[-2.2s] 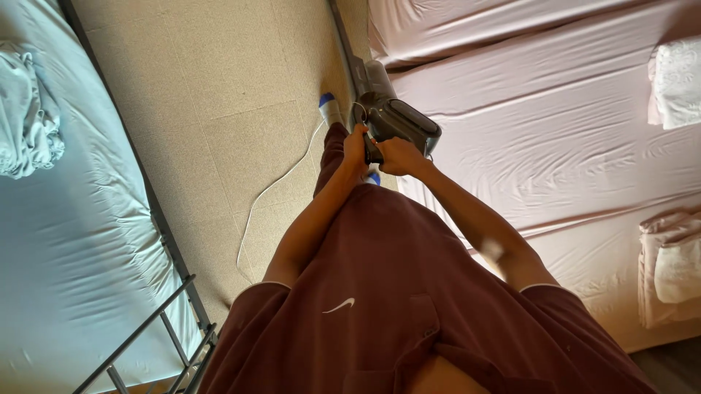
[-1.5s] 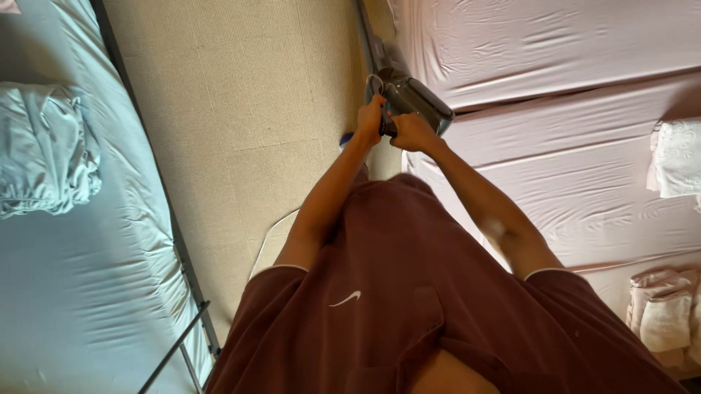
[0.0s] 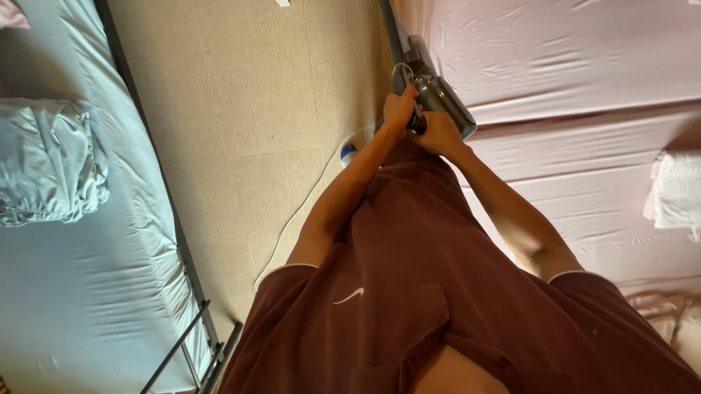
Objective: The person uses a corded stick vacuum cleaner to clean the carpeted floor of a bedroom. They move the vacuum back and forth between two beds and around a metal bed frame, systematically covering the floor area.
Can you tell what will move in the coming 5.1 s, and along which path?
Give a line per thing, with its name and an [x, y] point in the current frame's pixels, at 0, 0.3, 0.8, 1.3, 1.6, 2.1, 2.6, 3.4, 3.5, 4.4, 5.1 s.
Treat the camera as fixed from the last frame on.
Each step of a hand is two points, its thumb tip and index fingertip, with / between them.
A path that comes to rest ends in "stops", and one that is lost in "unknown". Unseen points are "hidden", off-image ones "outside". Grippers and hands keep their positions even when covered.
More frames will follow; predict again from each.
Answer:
dark gray corded stick vacuum cleaner: [427, 88] [440, 58] [434, 61] [427, 131] [429, 108] [436, 37] outside outside outside outside outside
left hand: [417, 93]/[413, 99] [427, 68]/[423, 77] [415, 71]/[414, 79] [407, 140]/[408, 146] [409, 115]/[409, 121] [413, 54]/[414, 64] [400, 7]/[400, 19] outside outside outside outside
right hand: [410, 134]/[418, 134] [432, 112]/[436, 107] [432, 114]/[430, 108] [427, 179]/[426, 175] [429, 155]/[429, 150] [443, 90]/[441, 86] [433, 42]/[430, 39] outside outside outside outside

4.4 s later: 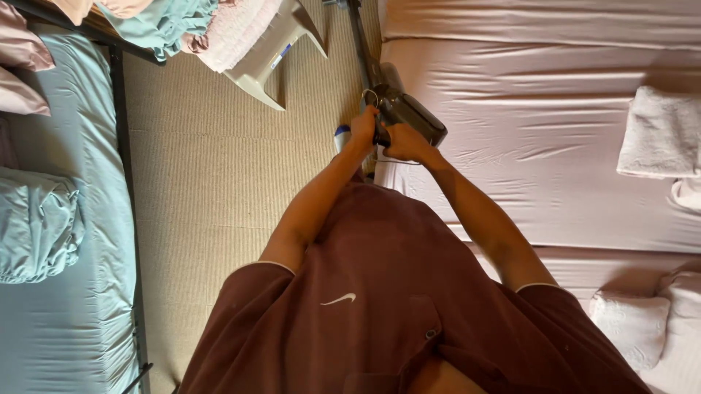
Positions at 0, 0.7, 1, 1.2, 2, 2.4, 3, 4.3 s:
dark gray corded stick vacuum cleaner: [394, 103] outside outside outside [409, 64] [414, 60] outside [403, 81]
left hand: [380, 109]/[380, 117] outside/[367, 2] outside outside [392, 84]/[397, 93] [394, 87]/[399, 96] [375, 30]/[383, 37] [393, 75]/[382, 92]
right hand: [386, 152]/[387, 148] [371, 23]/[374, 20] outside outside [416, 114]/[415, 109] [428, 110]/[424, 107] [409, 24]/[407, 26] [394, 129]/[398, 117]

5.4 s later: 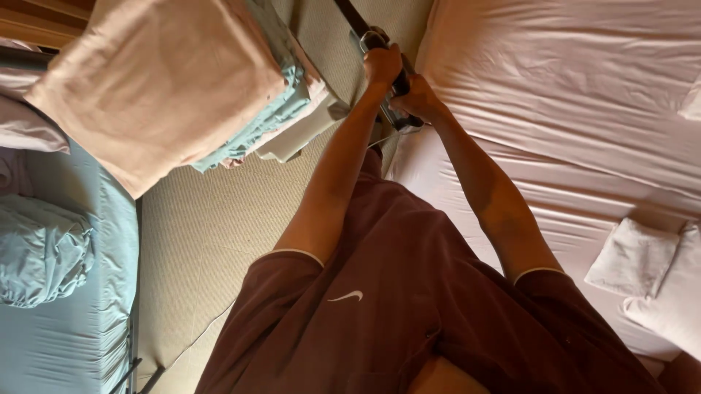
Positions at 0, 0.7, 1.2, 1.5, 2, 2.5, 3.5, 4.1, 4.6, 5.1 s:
dark gray corded stick vacuum cleaner: [401, 68] [404, 81] [443, 156] [434, 120] [386, 9] [395, 24] [397, 218] [360, 316] [338, 355] outside
left hand: [394, 45]/[378, 60] [391, 72]/[394, 86] [438, 158]/[424, 163] [429, 117]/[431, 124] outside/[363, 30] [388, 34]/[387, 24] [379, 215]/[381, 214] [348, 310]/[353, 303] [325, 342]/[329, 336] [291, 383]/[293, 373]
right hand: [393, 107]/[394, 99] [396, 125]/[397, 116] [433, 205]/[440, 198] [426, 170]/[433, 160] [388, 63]/[389, 56] [388, 73]/[394, 64] [385, 268]/[386, 259] [340, 356]/[345, 346] outside/[324, 389] outside

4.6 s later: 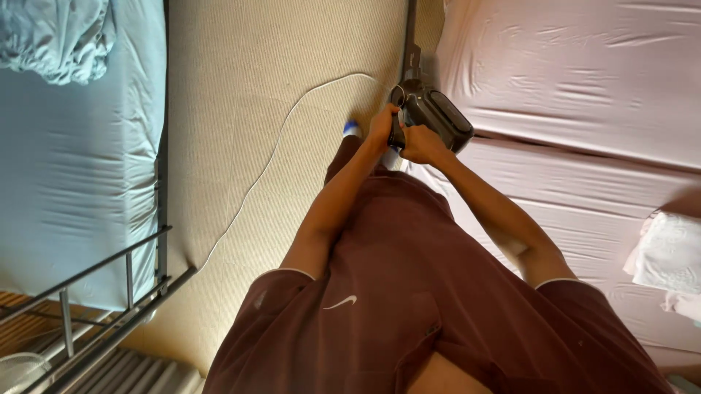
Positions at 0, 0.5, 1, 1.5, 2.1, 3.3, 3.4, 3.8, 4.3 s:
dark gray corded stick vacuum cleaner: [421, 107] [378, 174] [370, 221] [388, 190] [430, 124] [425, 58] [428, 82] [428, 169] [437, 210]
left hand: [400, 108]/[400, 117] [359, 166]/[358, 169] [361, 219]/[361, 224] [372, 185]/[373, 190] [411, 128]/[407, 135] [407, 64]/[407, 75] [411, 86]/[410, 98] [428, 168]/[419, 174] [430, 211]/[420, 212]
right hand: [401, 154]/[406, 149] [353, 219]/[360, 211] [346, 261]/[357, 259] [365, 235]/[375, 232] [416, 172]/[418, 166] [418, 109]/[416, 103] [420, 131]/[420, 125] [408, 212]/[420, 194] [418, 248]/[434, 240]

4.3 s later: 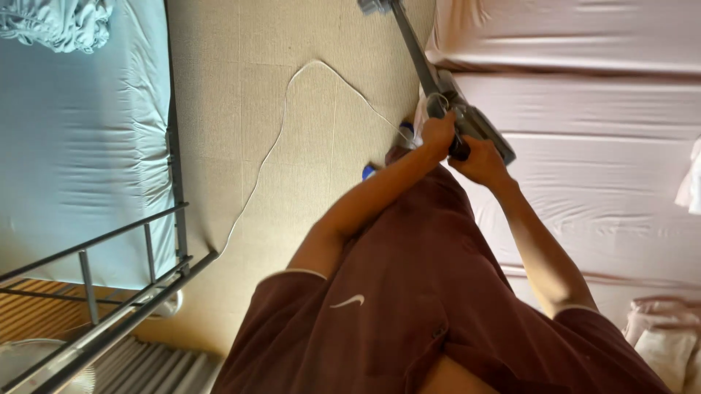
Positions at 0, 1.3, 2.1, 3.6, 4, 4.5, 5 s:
dark gray corded stick vacuum cleaner: [462, 114] outside outside outside outside outside outside
left hand: [455, 113]/[443, 125] outside outside outside outside outside outside
right hand: [445, 160]/[462, 150] outside outside outside outside outside outside

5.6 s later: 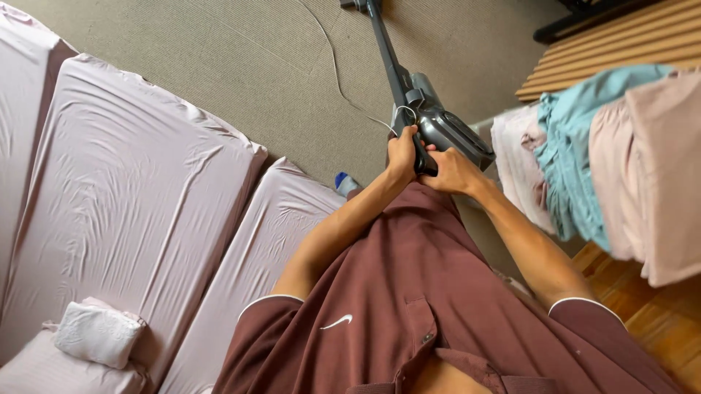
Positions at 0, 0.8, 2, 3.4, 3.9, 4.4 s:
dark gray corded stick vacuum cleaner: [429, 120] [406, 2] [314, 131] [204, 54] [264, 69] [164, 25]
left hand: [414, 128]/[415, 139] [384, 5]/[392, 19] [307, 144]/[315, 149] [194, 61]/[209, 72] [260, 81]/[272, 88] [151, 26]/[171, 33]
right hand: [417, 180]/[430, 172] [400, 57]/[402, 47] [340, 168]/[335, 165] [222, 95]/[227, 90] [282, 113]/[288, 108] [174, 62]/[178, 56]

